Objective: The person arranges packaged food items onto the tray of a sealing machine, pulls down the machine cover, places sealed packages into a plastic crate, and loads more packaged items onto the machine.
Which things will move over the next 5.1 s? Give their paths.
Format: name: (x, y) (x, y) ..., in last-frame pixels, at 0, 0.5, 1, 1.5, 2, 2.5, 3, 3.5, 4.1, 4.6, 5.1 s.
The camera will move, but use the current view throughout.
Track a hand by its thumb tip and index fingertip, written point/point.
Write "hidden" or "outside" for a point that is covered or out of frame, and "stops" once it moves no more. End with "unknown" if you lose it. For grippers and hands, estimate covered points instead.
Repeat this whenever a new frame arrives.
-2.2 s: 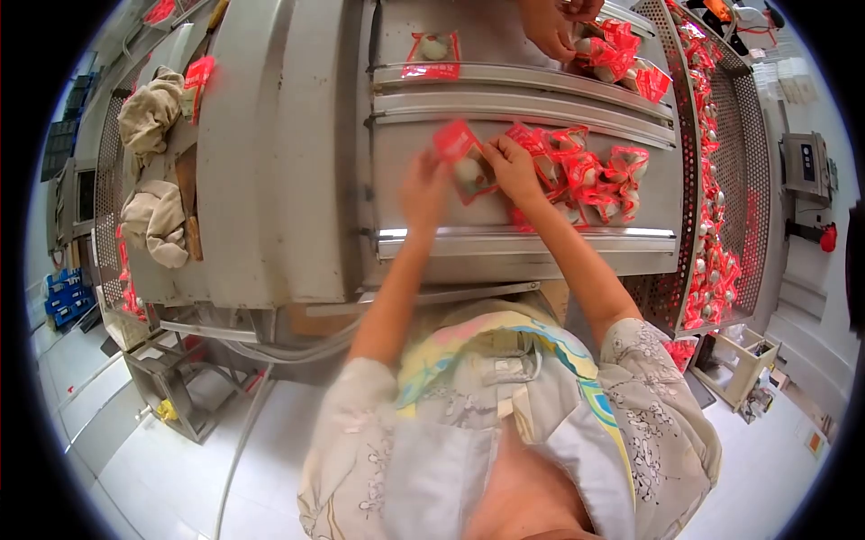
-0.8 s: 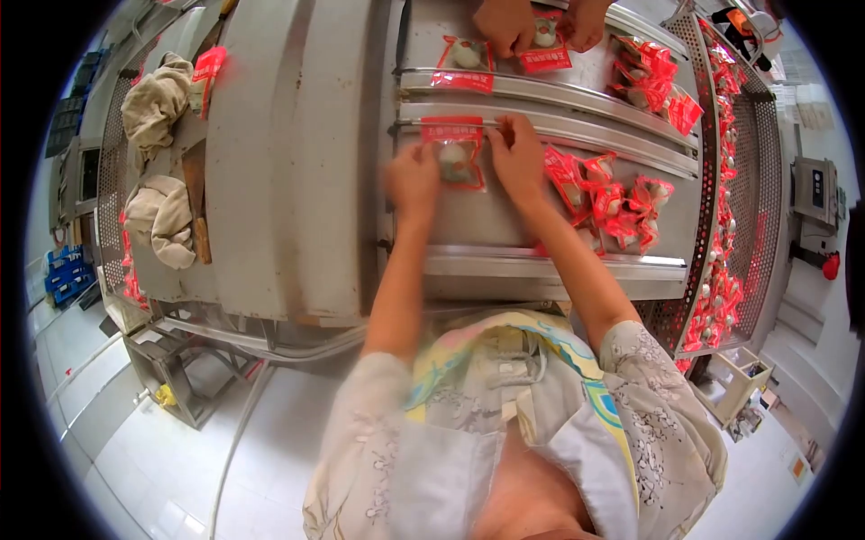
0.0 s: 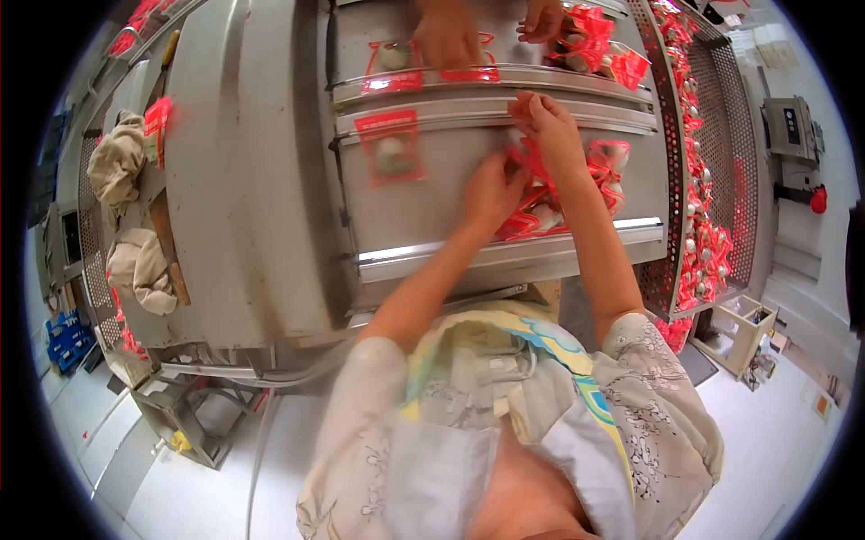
red and clear egg packet: (522, 157) (498, 167) (477, 154) (467, 158) (468, 140) stops
red and clear egg packet: (532, 221) (532, 221) (532, 221) (532, 221) (532, 221) (532, 221) (525, 237) (429, 233) (424, 220) (423, 224) (417, 233)
left hand: (523, 171)/(513, 160) (486, 156)/(489, 149) (464, 155)/(470, 150) (438, 151)/(451, 160) (482, 172)/(484, 148) (515, 189)/(509, 172) (525, 236)/(523, 238) (409, 250)/(396, 251) (408, 242)/(397, 235) (399, 244)/(390, 234) (409, 273)/(406, 267)
right hand: (531, 97)/(521, 95) (526, 119)/(514, 114) (487, 147)/(487, 148) (472, 133)/(488, 147) (493, 123)/(505, 124) (505, 148)/(510, 145) (536, 240)/(523, 258) (453, 236)/(460, 236) (446, 230)/(453, 226) (445, 234)/(452, 226) (435, 237)/(441, 230)

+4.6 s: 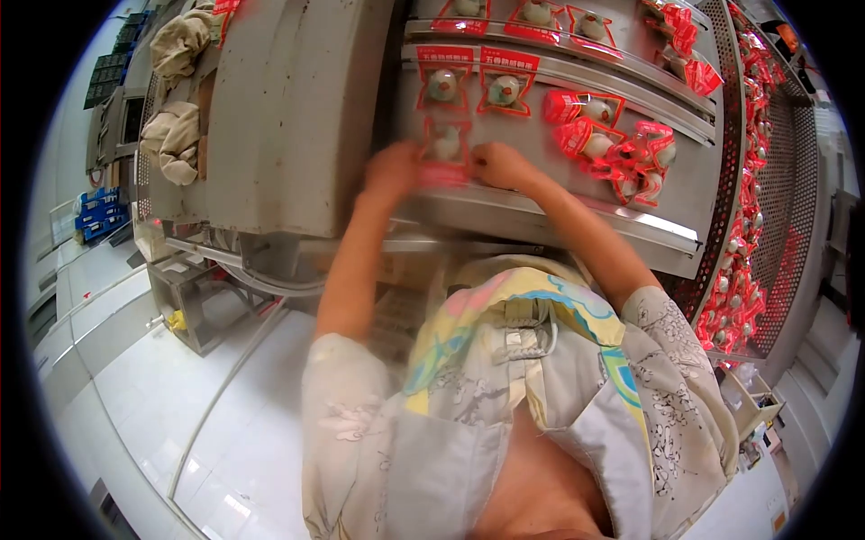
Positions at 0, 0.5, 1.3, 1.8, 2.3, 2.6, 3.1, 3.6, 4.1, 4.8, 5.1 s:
red and clear egg packet: (589, 140) (589, 140) (543, 168) (540, 176) (525, 174) (516, 154) (509, 152) (504, 163) (499, 157) stops
red and clear egg packet: (587, 108) (587, 108) (587, 108) (587, 108) (587, 108) (587, 108) (587, 108) (587, 108) (577, 115) (565, 156) (568, 152)
left hand: (417, 164)/(412, 154) (416, 191)/(414, 184) (486, 166)/(483, 156) (522, 189)/(515, 182) (510, 192)/(502, 185) (494, 175)/(491, 154) (477, 173)/(485, 134) (472, 162)/(472, 142) (504, 207)/(508, 191) (557, 156)/(557, 159) (567, 169)/(559, 169)
right hand: (467, 169)/(477, 165) (454, 167)/(463, 163) (533, 180)/(531, 172) (554, 192)/(556, 209) (543, 189)/(547, 205) (537, 180)/(542, 184) (527, 183)/(539, 180) (527, 184)/(537, 182) (576, 118)/(575, 108) (584, 180)/(585, 195) (581, 175)/(582, 184)

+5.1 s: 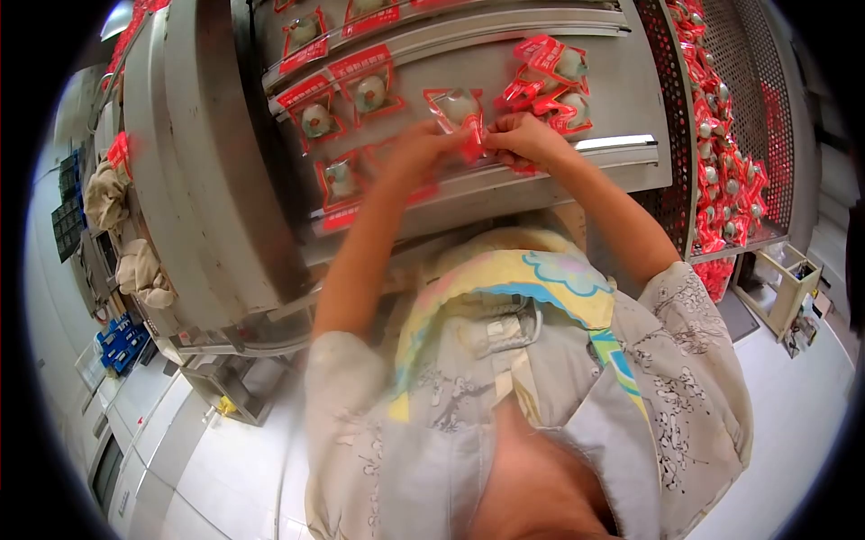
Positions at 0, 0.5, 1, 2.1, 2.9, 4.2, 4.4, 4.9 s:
red and clear egg packet: (461, 117) (462, 130) (469, 143) (468, 150) stops
red and clear egg packet: hidden hidden (539, 86) (493, 81) (455, 83) (435, 60) stops
red and clear egg packet: (557, 59) (557, 59) (557, 59) (557, 59) (557, 59) (557, 59) (557, 59) (552, 41)
left hand: (463, 138)/(457, 141) (450, 160)/(438, 133) (448, 167)/(438, 144) (463, 93)/(471, 81) (427, 85)/(433, 89) (447, 89)/(444, 53) (440, 85)/(444, 58) (490, 80)/(483, 54)
right hand: (479, 138)/(486, 145) (501, 152)/(511, 146) (500, 155)/(499, 145) (487, 54)/(479, 47) (465, 56)/(480, 62) (458, 44)/(467, 42) (440, 27)/(451, 20) (556, 38)/(555, 23)

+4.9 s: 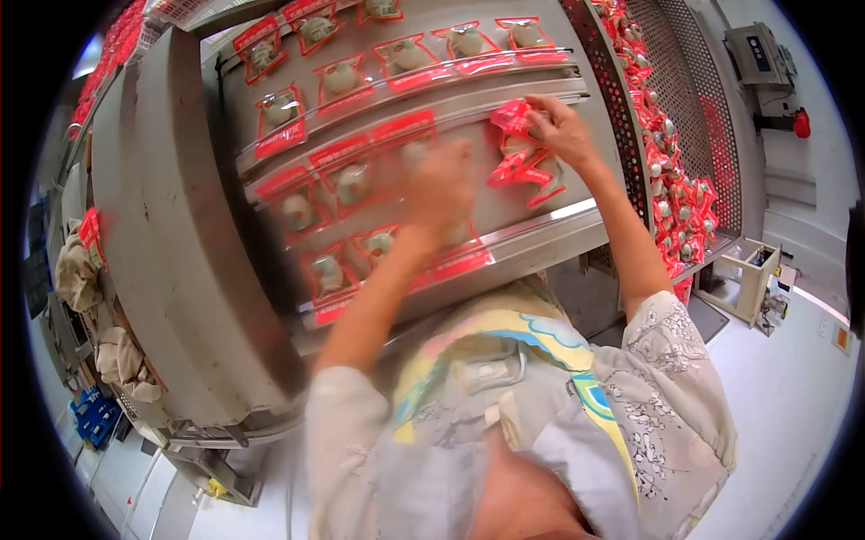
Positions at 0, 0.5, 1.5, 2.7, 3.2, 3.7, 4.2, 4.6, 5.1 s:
red and clear egg packet: (522, 119) (514, 109) (478, 151) (486, 124) stops
red and clear egg packet: (514, 157) (514, 157) (514, 157) (553, 188) (547, 166) (579, 103) (541, 137) (542, 128) (546, 118)
left hand: (472, 170)/(465, 144) (541, 176)/(523, 156) (452, 154)/(458, 161) (529, 160)/(533, 132) (529, 158)/(516, 135) (590, 124)/(575, 104) (525, 132)/(528, 140) (522, 123)/(528, 127) (574, 186)/(556, 176)
right hand: (527, 117)/(525, 101) (526, 102)/(522, 93) (507, 130)/(514, 138) (560, 175)/(539, 163) (553, 153)/(550, 149) (591, 96)/(584, 95) (564, 121)/(561, 128) (557, 105)/(555, 116) (556, 89)/(564, 81)

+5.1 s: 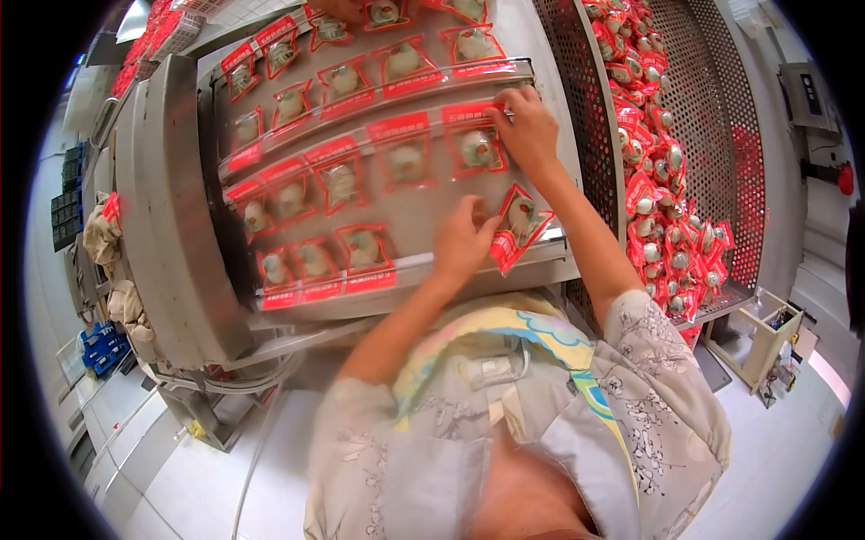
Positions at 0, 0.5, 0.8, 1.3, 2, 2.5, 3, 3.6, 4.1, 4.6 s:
red and clear egg packet: (518, 225) (509, 229) (470, 240) (423, 218) (427, 238) hidden hidden hidden hidden (425, 248)
red and clear egg packet: hidden hidden hidden hidden hidden hidden hidden (421, 503) (499, 519) (513, 316)
left hand: (497, 219)/(482, 205) (495, 231)/(493, 239) (466, 255)/(464, 252) (403, 247)/(395, 216) (408, 265)/(399, 233) (412, 294)/(461, 301) (446, 292)/(472, 288) (459, 406)/(477, 407) (493, 442)/(502, 434) (502, 291)/(516, 285)
right hand: (489, 108)/(501, 98) (528, 239)/(533, 266) (484, 249)/(489, 261) (447, 230)/(459, 227) (464, 245)/(473, 241) (453, 400)/(455, 395) (426, 524)/(426, 523) (421, 502)/(425, 506) (496, 522)/(497, 522) (533, 339)/(523, 328)

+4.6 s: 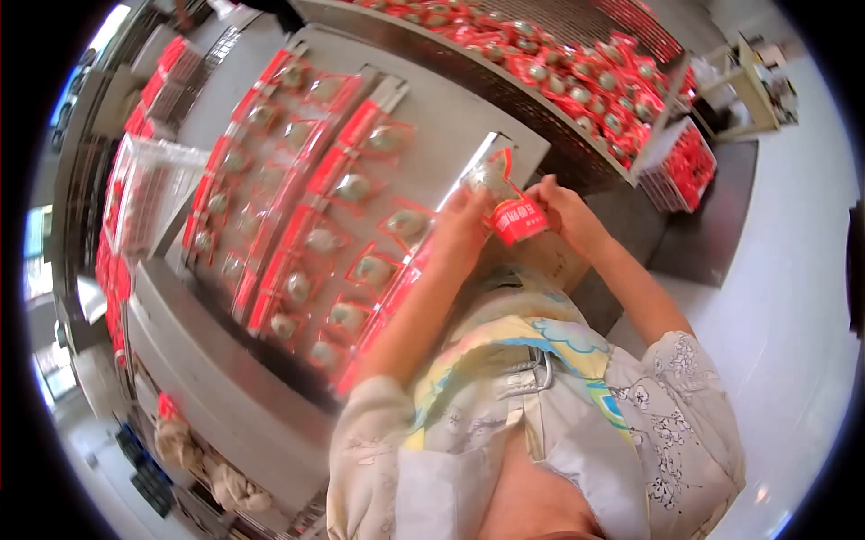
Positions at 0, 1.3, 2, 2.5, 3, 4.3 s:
red and clear egg packet: (503, 196) (435, 169) (446, 175) stops
left hand: (476, 187)/(486, 180) (443, 191)/(405, 175) (471, 199)/(476, 181) (405, 196)/(381, 183) (361, 182)/(348, 170) (507, 304)/(491, 294)
right hand: (532, 194)/(522, 201) (461, 165)/(463, 156) (453, 154)/(460, 151) (338, 169)/(327, 159) (328, 160)/(329, 152) (448, 315)/(437, 319)

